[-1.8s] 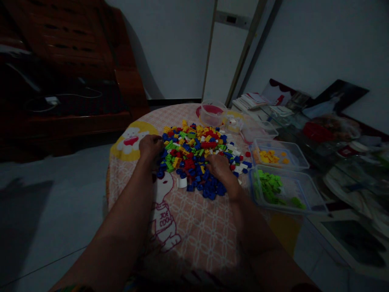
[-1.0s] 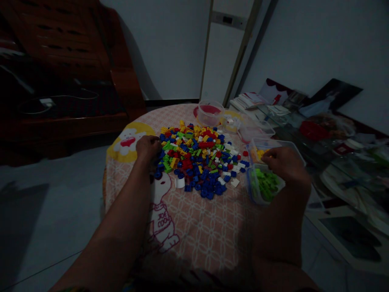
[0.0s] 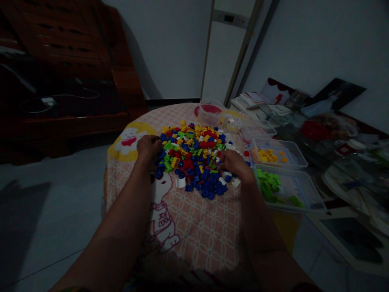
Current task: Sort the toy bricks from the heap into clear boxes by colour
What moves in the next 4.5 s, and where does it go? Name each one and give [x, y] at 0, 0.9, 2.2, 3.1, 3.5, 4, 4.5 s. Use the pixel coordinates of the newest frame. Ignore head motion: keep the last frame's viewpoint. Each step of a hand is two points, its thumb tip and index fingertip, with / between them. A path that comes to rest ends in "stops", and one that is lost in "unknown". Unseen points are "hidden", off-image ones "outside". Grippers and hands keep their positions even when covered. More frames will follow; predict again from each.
right hand: [221, 168]/[220, 164] [220, 163]/[221, 159] [266, 160]/[266, 162] [214, 165]/[211, 163] [213, 170]/[210, 168] [235, 159]/[231, 160] [252, 156]/[249, 160]

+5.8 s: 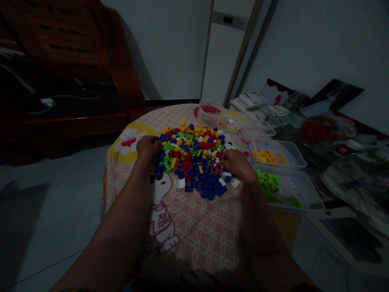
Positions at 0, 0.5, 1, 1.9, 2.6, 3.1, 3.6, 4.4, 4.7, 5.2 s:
small green toy brick: hidden hidden hidden hidden hidden hidden hidden [240, 159] [269, 165] hidden
right hand: [223, 162]/[222, 165] [271, 160]/[271, 161] [216, 160]/[212, 158] [220, 160]/[219, 162] [257, 155]/[254, 158] [220, 166]/[216, 161] [223, 164]/[218, 161] [245, 160]/[241, 163] [270, 165]/[265, 167] [229, 161]/[225, 163]

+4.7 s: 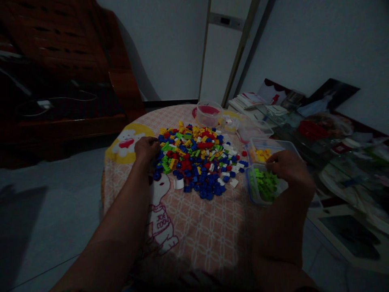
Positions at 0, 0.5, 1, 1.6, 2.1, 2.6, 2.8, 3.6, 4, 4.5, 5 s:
right hand: [268, 164]/[263, 167] [227, 161]/[223, 163] [221, 161]/[220, 162] [265, 161]/[262, 163] [249, 159]/[245, 160] [231, 167]/[228, 163] [224, 162]/[219, 159] [225, 155]/[218, 154] [219, 158]/[214, 159] [199, 173]/[197, 172] [248, 148]/[244, 145]

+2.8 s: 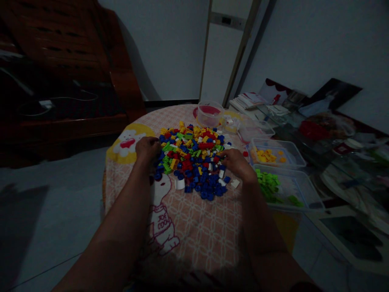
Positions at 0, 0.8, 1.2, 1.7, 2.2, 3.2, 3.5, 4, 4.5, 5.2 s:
small yellow toy brick: hidden hidden hidden hidden hidden [223, 156] [224, 157] [243, 144] hidden hidden
right hand: [226, 162]/[220, 159] [226, 156]/[219, 155] [220, 158]/[215, 159] [200, 173]/[198, 172] [249, 148]/[246, 146] [224, 156]/[221, 155] [225, 158]/[221, 158] [245, 147]/[242, 149] [236, 146]/[232, 146] [218, 159]/[215, 160]

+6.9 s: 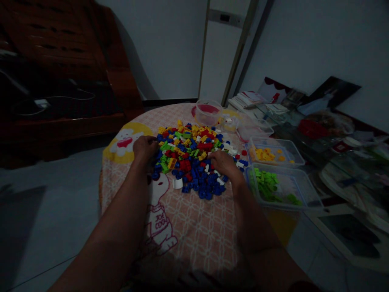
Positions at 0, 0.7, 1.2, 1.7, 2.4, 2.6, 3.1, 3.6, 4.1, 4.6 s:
right hand: [214, 160]/[206, 158] [208, 160]/[205, 161] [230, 151]/[230, 153] unknown

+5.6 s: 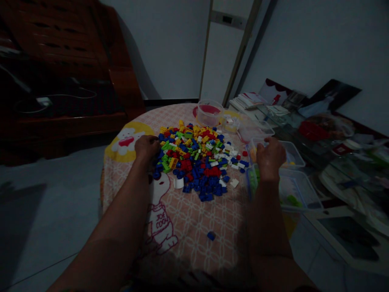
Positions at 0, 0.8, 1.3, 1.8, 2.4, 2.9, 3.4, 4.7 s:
right hand: [258, 145]/[259, 142] [210, 157]/[211, 160] [223, 151]/[222, 154] [235, 144]/[230, 143] [206, 160]/[205, 162] [203, 163]/[203, 165] [204, 159]/[205, 161] [198, 162]/[194, 163]

